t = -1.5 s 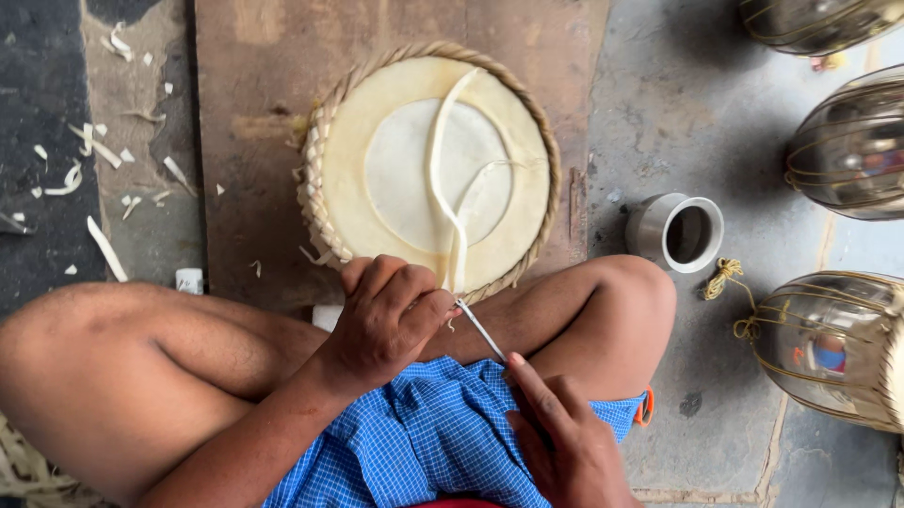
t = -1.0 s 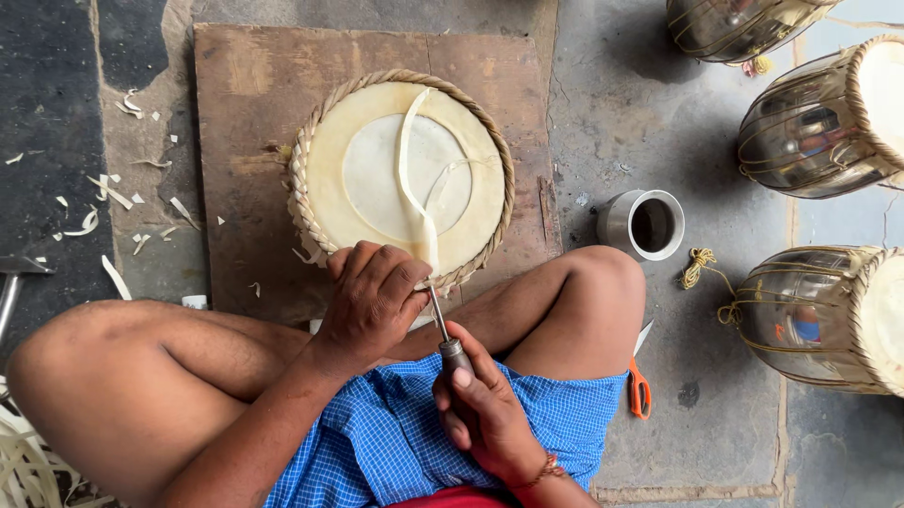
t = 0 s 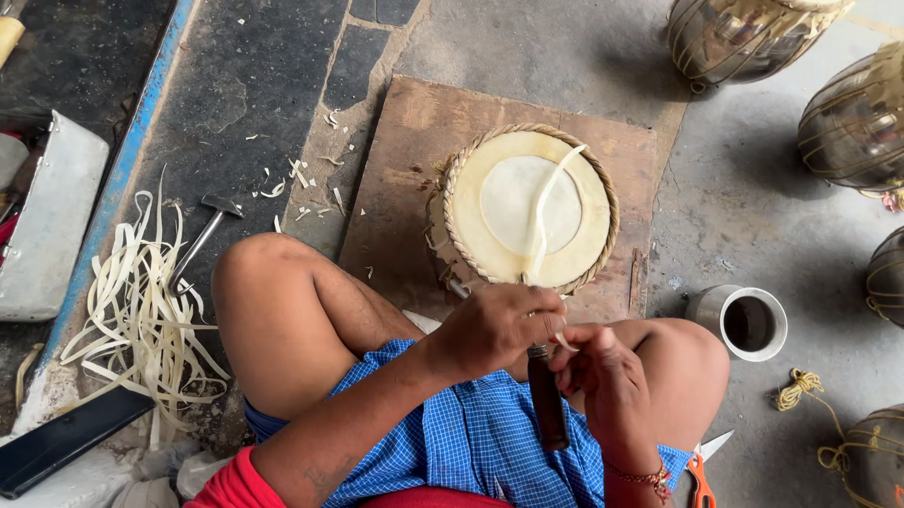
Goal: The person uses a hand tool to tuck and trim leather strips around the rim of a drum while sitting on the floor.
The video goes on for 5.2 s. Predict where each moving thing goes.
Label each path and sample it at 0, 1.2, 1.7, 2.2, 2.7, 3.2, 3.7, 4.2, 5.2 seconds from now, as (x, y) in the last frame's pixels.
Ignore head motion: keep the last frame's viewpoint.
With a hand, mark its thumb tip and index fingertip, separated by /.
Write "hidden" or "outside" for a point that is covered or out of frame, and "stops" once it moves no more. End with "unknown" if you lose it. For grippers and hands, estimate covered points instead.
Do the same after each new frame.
wooden-handled metal awl: (541, 370) (525, 350) (525, 352) (526, 352) (545, 354) (501, 398) (509, 394) stops
cream leather strip: (554, 333) (503, 271) (506, 266) (510, 266) (517, 293) (527, 293) (522, 299) (521, 294) (530, 309)
metal drum with cream head and braided rim: (525, 209) (525, 209) (525, 209) (526, 200) (528, 196) (536, 197) (529, 195) (533, 197) (535, 186)
left hand: (551, 327)/(556, 319) (499, 258)/(487, 263) (499, 255)/(489, 261) (506, 262)/(494, 262) (525, 281)/(513, 276) (521, 290)/(522, 276) (517, 293)/(520, 277) (510, 302)/(516, 282) (517, 292)/(518, 280)
right hand: (587, 338)/(561, 337) (519, 361)/(512, 319) (521, 363)/(512, 320) (518, 362)/(513, 320) (527, 373)/(537, 314) (512, 413)/(484, 396) (512, 317)/(518, 315) (518, 319)/(533, 338) (542, 315)/(528, 333)

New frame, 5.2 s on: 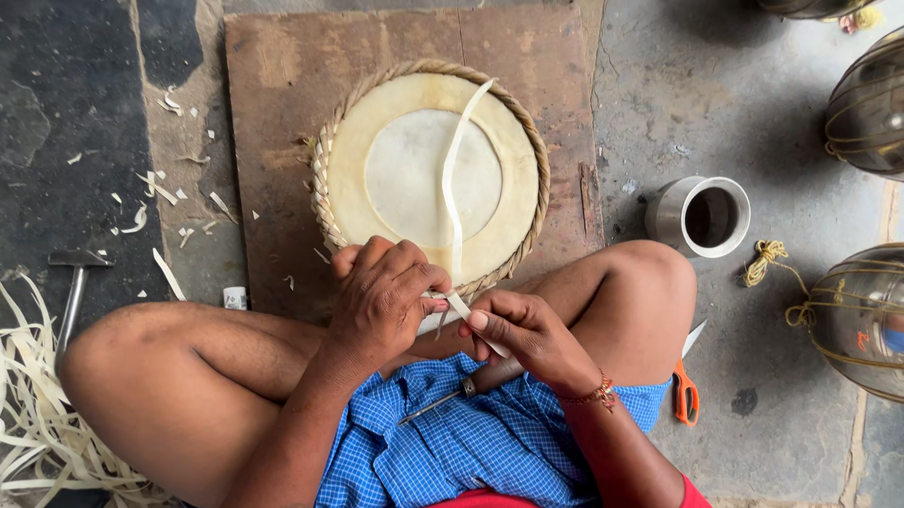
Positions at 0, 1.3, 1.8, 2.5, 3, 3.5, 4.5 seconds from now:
wooden-handled metal awl: (475, 384) (541, 203) (499, 164) (553, 192) (529, 175) (427, 195) (541, 286)
metal drum with cream head and braided rim: (431, 176) (415, 165) (413, 156) (412, 160) (418, 155) (418, 157) (417, 179)
left hand: (446, 298)/(442, 287) (447, 296)/(435, 278) (451, 286)/(439, 273) (452, 294)/(442, 274) (451, 280)/(447, 274) (447, 276)/(443, 274) (454, 291)/(442, 282)
right hand: (480, 317)/(470, 336) (626, 133)/(642, 93) (497, 91)/(516, 55) (586, 130)/(624, 100) (555, 112)/(591, 77) (376, 149)/(360, 113) (571, 299)/(640, 271)

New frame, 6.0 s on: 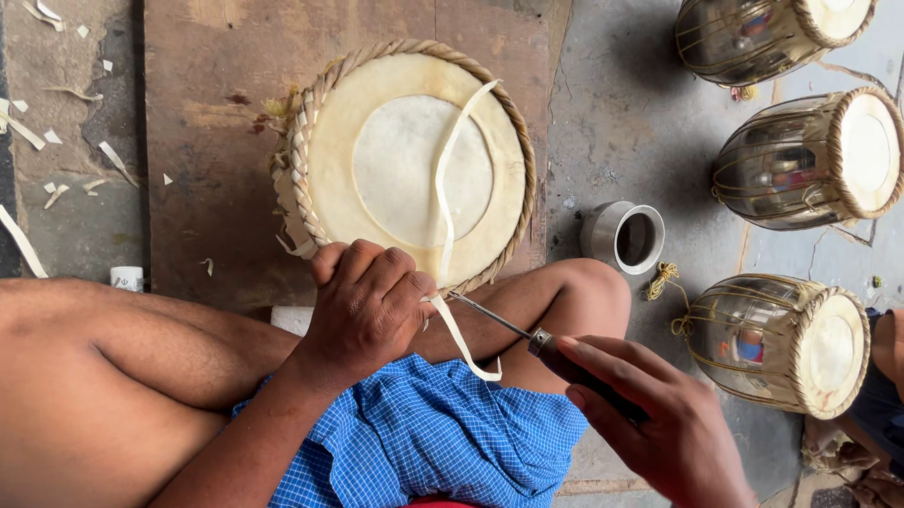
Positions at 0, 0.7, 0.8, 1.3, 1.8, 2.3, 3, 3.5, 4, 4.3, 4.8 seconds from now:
wooden-handled metal awl: (557, 353) (518, 371) (525, 359) (549, 322) (487, 367) (479, 358) (456, 364) (467, 368) (494, 384) (504, 380) (499, 379)
long cream leather strip: (441, 176) (441, 176) (441, 176) (441, 176) (441, 176) (441, 176) (468, 181) (481, 309) (514, 323) (526, 310) (519, 311)
metal drum with cream head and braided rim: (412, 169) (412, 164) (410, 161) (411, 151) (396, 142) (395, 144) (381, 160) stops
left hand: (438, 305)/(431, 286) (435, 293)/(430, 279) (435, 297)/(429, 279) (433, 292)/(433, 277) (437, 287)/(433, 268) (442, 289)/(438, 274) (447, 241)/(437, 225) (428, 255)/(435, 249) (511, 355)/(494, 331) (502, 338)/(485, 338) (493, 328)/(465, 338)
right hand: (565, 390)/(561, 334) (519, 390)/(519, 333) (520, 399)/(521, 345) (572, 359)/(534, 302) (493, 393)/(490, 338) (472, 379)/(489, 320) (463, 373)/(450, 325) (472, 334)/(448, 331) (489, 348)/(477, 327) (503, 342)/(512, 310) (514, 337)/(506, 295)

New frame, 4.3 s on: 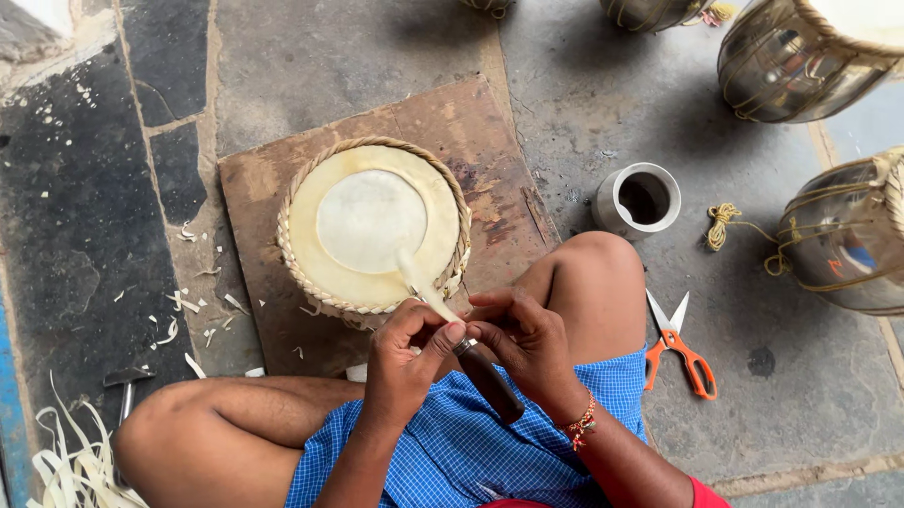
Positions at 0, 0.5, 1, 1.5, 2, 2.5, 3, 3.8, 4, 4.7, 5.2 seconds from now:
wooden-handled metal awl: (472, 358) (464, 358) (461, 358) (464, 360) (463, 361) (545, 395) (453, 394) stops
long cream leather strip: (424, 289) (404, 290) (384, 264) (384, 266) (385, 270) (380, 287) (382, 286) (420, 292) (420, 286) (437, 285) (432, 308)
cream leather strip: (400, 313) (400, 313) (400, 313) (400, 313) (400, 313) (400, 313) (400, 313) (400, 313) (400, 313) (400, 313) (376, 296)
left hand: (455, 323)/(449, 329) (439, 317)/(425, 332) (390, 295)/(376, 306) (393, 294)/(384, 306) (407, 295)/(399, 305) (385, 298)/(377, 293) (390, 324)/(387, 298) (399, 318)/(387, 293) (392, 319)/(386, 284) (395, 316)/(387, 292) (388, 314)/(390, 295)
right hand: (471, 328)/(473, 300) (479, 322)/(476, 291) (445, 375)/(440, 345) (452, 375)/(435, 350) (451, 377)/(436, 352) (529, 430)/(509, 385) (410, 372)/(416, 353) (479, 271)/(449, 305) (425, 307)/(412, 306) (427, 301)/(441, 333) (414, 318)/(440, 340)

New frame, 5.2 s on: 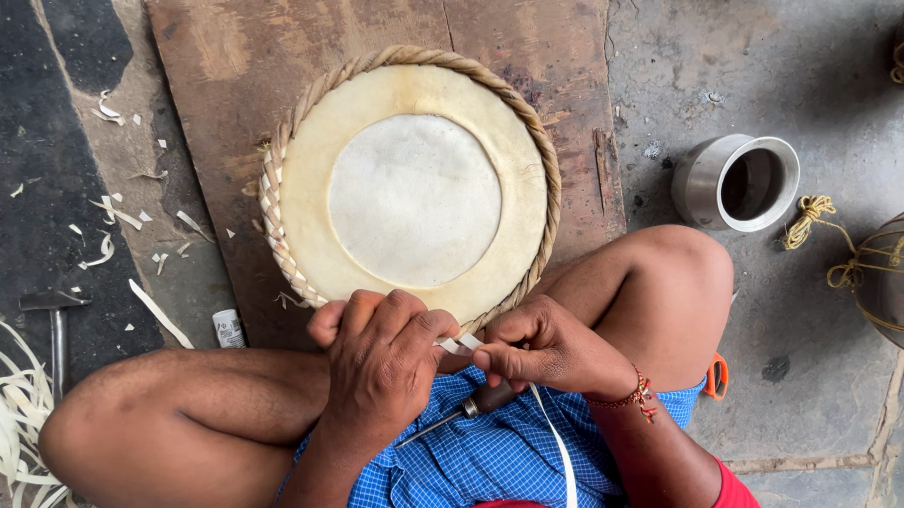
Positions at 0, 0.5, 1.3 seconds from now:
wooden-handled metal awl: (480, 402) (480, 402) (505, 364)
long cream leather strip: (540, 402) (507, 425) (346, 98)
metal drum with cream head and braided rim: (411, 195) (417, 217) (380, 242)
left hand: (440, 341)/(453, 326) (443, 339)/(440, 329) (364, 189)/(347, 182)
right hand: (479, 361)/(500, 384) (475, 371)/(470, 393) (488, 408)/(489, 360)

